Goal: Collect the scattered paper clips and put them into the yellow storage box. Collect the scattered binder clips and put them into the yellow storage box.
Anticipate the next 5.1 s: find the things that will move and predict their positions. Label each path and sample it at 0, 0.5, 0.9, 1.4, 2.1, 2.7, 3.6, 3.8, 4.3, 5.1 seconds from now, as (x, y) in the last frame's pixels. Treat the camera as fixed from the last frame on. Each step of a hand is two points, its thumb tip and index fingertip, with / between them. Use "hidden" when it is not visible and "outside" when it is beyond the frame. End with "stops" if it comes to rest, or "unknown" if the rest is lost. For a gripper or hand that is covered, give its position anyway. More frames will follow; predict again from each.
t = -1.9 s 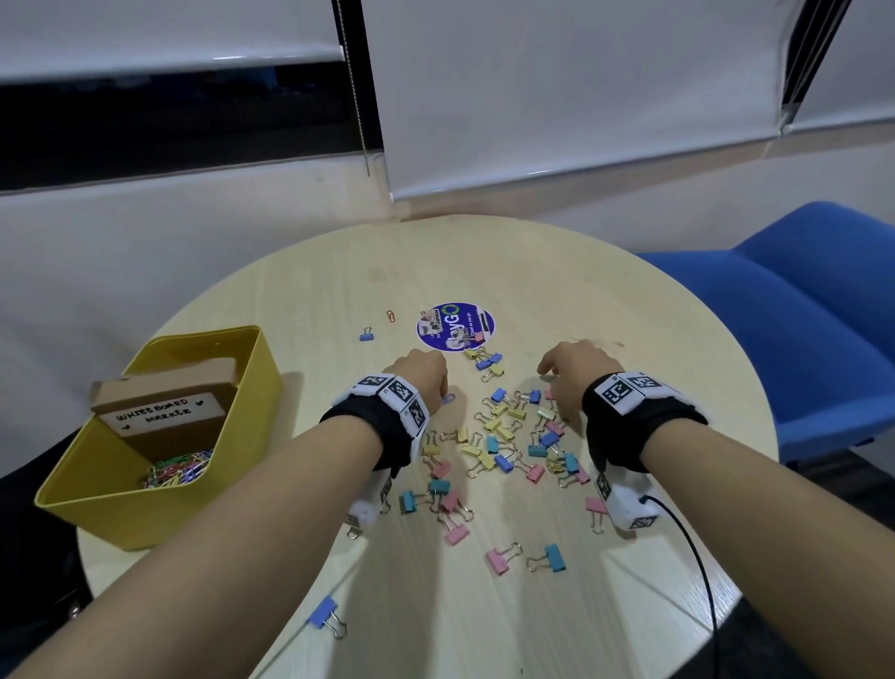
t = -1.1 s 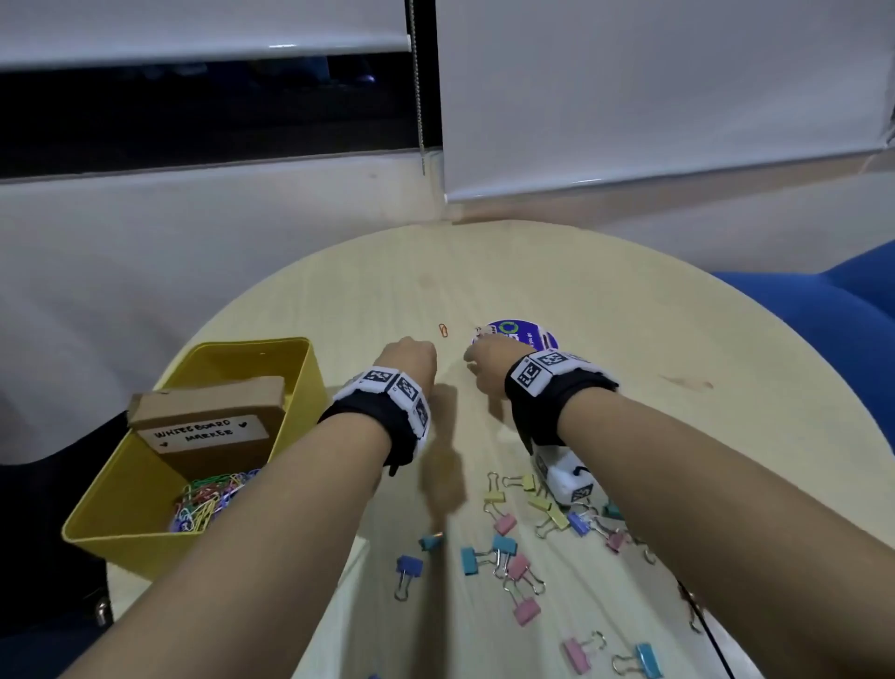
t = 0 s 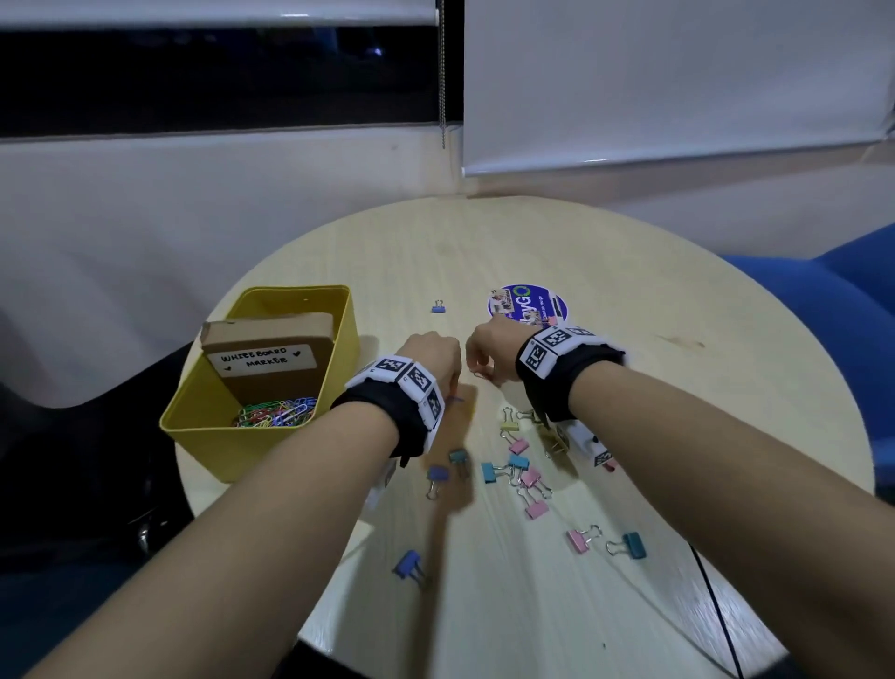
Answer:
yellow storage box: (263, 381) (263, 381) (263, 381) (263, 381) (263, 381) (263, 381) (277, 381) (306, 380) (351, 389) (364, 367)
red paper clip: hidden (485, 410) (496, 392) (511, 367) (446, 317) (245, 350) hidden hidden hidden hidden
left hand: (452, 388)/(446, 384) (453, 406)/(456, 395) (465, 407)/(456, 394) (486, 363)/(497, 367) (428, 314)/(444, 316) (239, 352)/(256, 336) (329, 413)/(312, 398) (316, 418)/(309, 410) (292, 401)/(298, 414) (341, 391)/(341, 382)
right hand: (500, 375)/(482, 370) (496, 409)/(488, 397) (489, 400)/(486, 404) (521, 365)/(523, 365) (462, 316)/(465, 317) (274, 369)/(276, 359) (430, 491)/(433, 472) (447, 481)/(443, 467) (472, 447)/(456, 440) (473, 449)/(459, 450)

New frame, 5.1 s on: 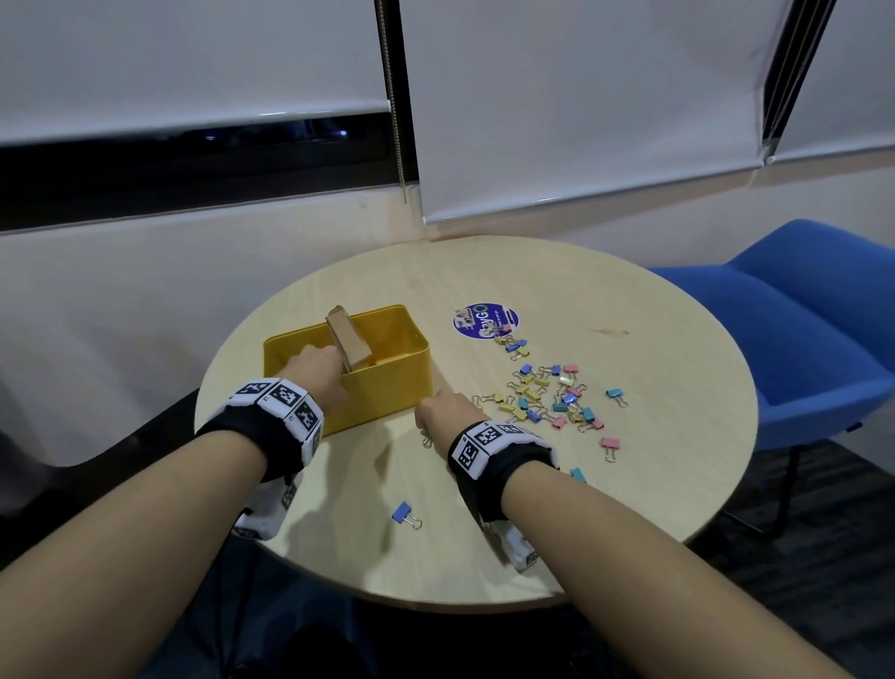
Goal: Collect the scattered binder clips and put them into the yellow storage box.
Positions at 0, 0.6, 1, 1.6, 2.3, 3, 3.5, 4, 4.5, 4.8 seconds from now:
blue binder clip: (427, 440) (441, 426) (437, 431) (431, 434) (402, 330) hidden hidden hidden hidden hidden
teal binder clip: (484, 432) (484, 432) (484, 432) (484, 432) (484, 432) (484, 432) (481, 436) (479, 440) (477, 444) (461, 368)
left hand: (335, 388)/(335, 381) (334, 401)/(339, 388) (325, 405)/(327, 393) (324, 403)/(327, 394) (325, 403)/(332, 393) (330, 405)/(333, 390) (327, 412)/(327, 399) stops
right hand: (445, 424)/(435, 428) (440, 432)/(443, 414) (442, 425)/(445, 411) (439, 417)/(438, 409) (397, 325)/(397, 320) (457, 345)/(437, 339) (464, 461)/(471, 432) (471, 446)/(469, 434) (457, 435)/(454, 434) (446, 358)/(438, 354)

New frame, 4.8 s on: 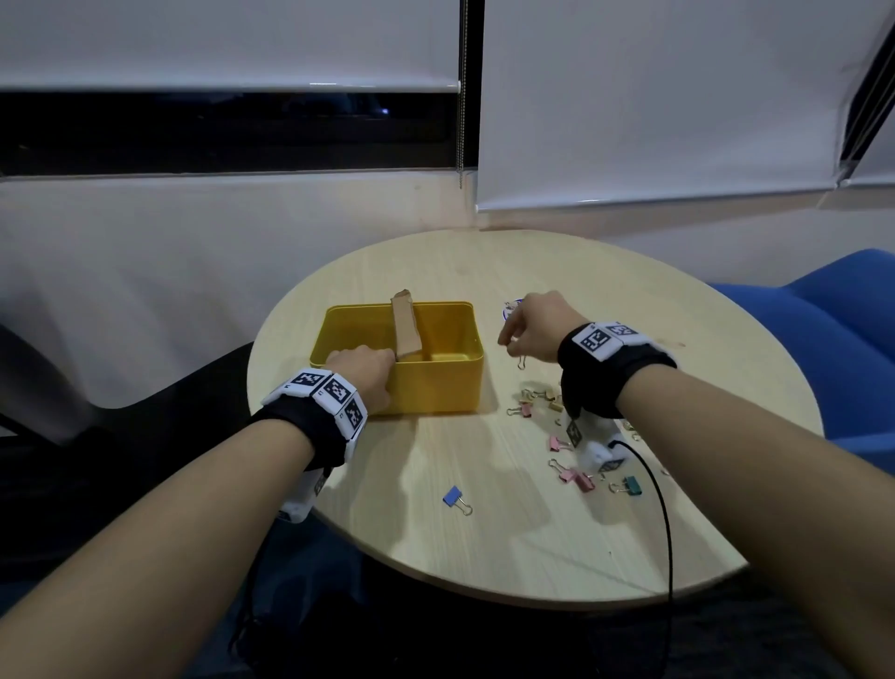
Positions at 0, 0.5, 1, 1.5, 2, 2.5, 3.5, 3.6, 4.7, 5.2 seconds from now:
right hand: (508, 348)/(499, 343) (449, 326)/(437, 320) (527, 411)/(512, 384) (521, 409)/(518, 401) (517, 416)/(513, 400) (520, 419)/(511, 416) (510, 397)/(505, 400) (511, 392)/(507, 388) (573, 471)/(554, 439) (526, 448)/(515, 432)

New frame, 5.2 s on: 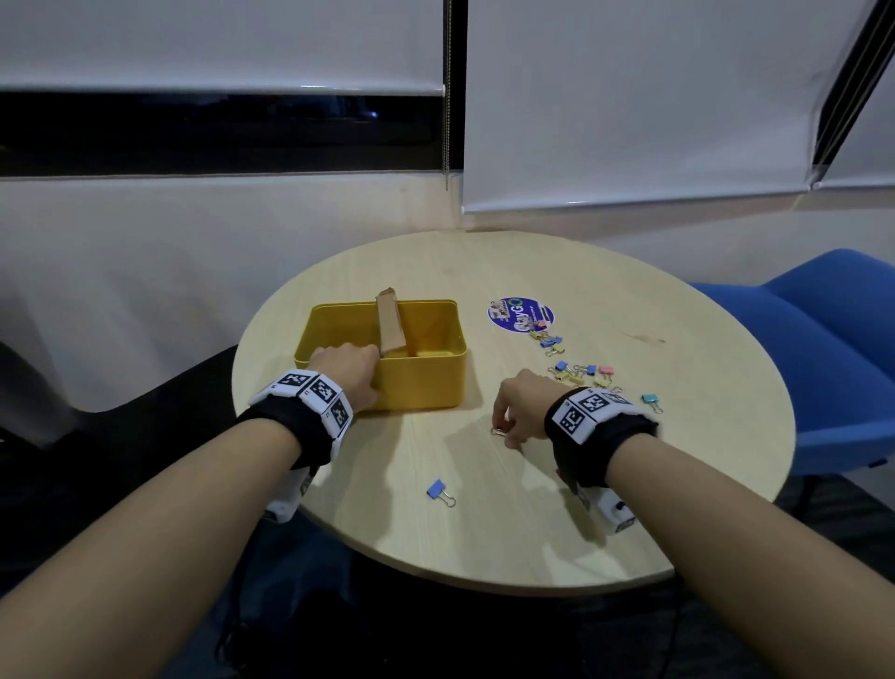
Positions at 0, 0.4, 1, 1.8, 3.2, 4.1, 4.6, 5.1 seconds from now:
large blue binder clip: (438, 490) (438, 490) (438, 490) (438, 490) (439, 488) (543, 460) (530, 426) (521, 425)
right hand: (509, 441)/(499, 426) (486, 422)/(483, 403) (490, 407)/(487, 397) (495, 390)/(494, 377) (439, 506)/(441, 481) (546, 468)/(540, 457) (532, 436)/(525, 412) (519, 437)/(524, 424)

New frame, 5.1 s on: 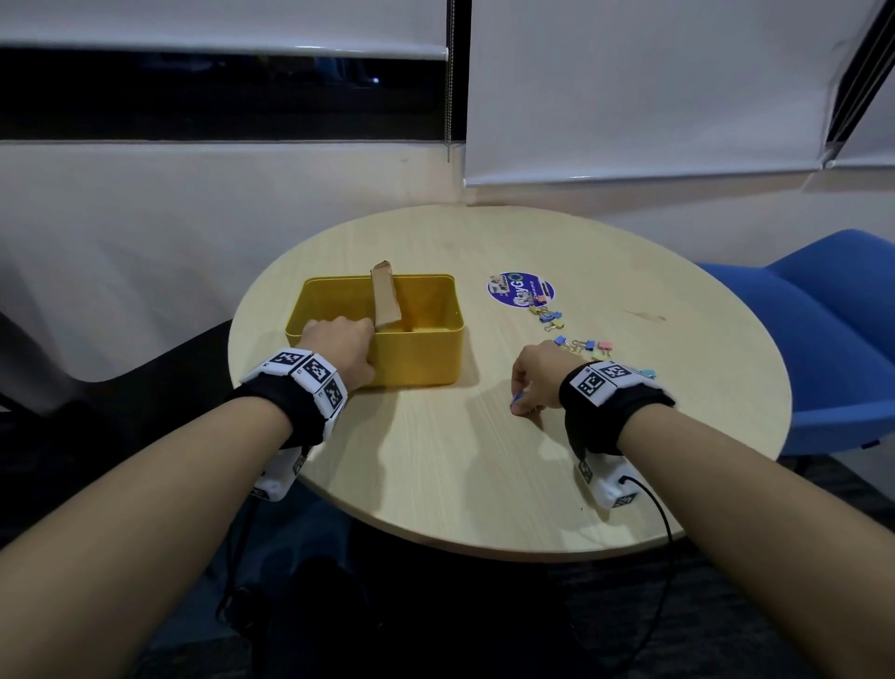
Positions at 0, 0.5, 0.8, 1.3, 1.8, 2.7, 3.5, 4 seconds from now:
yellow binder clip: (529, 370) (529, 370) (529, 370) (529, 370) (527, 376) hidden (495, 388) (444, 263)
right hand: (514, 409)/(520, 397) (487, 299)/(483, 296) (431, 286)/(432, 281) (547, 357)/(533, 344) (535, 378)/(518, 377) (522, 382)/(522, 376) (512, 390)/(504, 381) (444, 268)/(442, 255)

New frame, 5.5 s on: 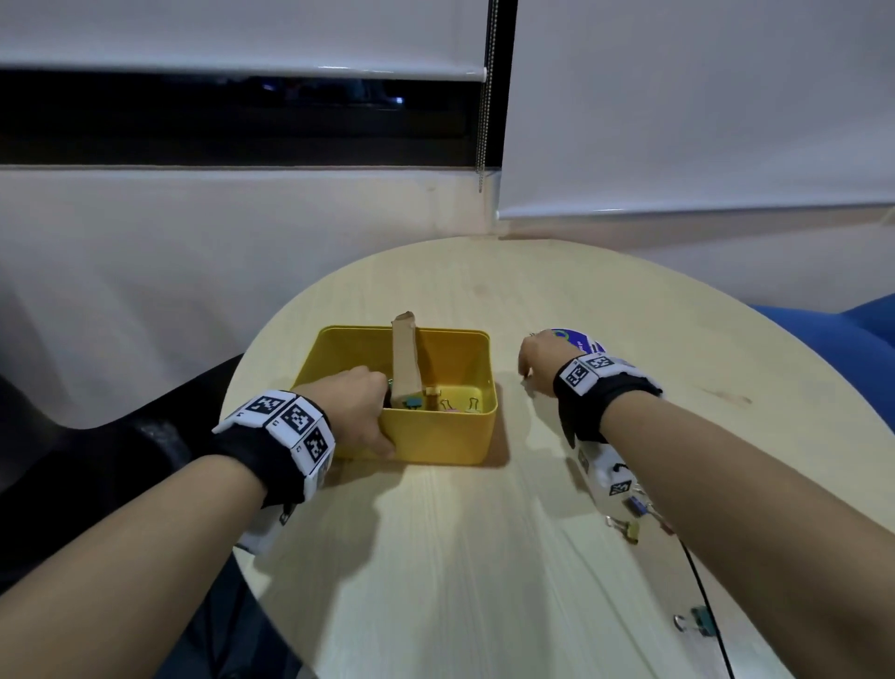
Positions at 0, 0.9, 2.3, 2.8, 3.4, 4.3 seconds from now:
left hand: (400, 455)/(387, 409) (467, 460)/(444, 412) (443, 530)/(414, 462) stops
right hand: (535, 377)/(530, 376) (585, 379)/(589, 372) (533, 391)/(511, 358) (604, 441)/(580, 416) (576, 448)/(570, 442) (558, 458)/(565, 450)

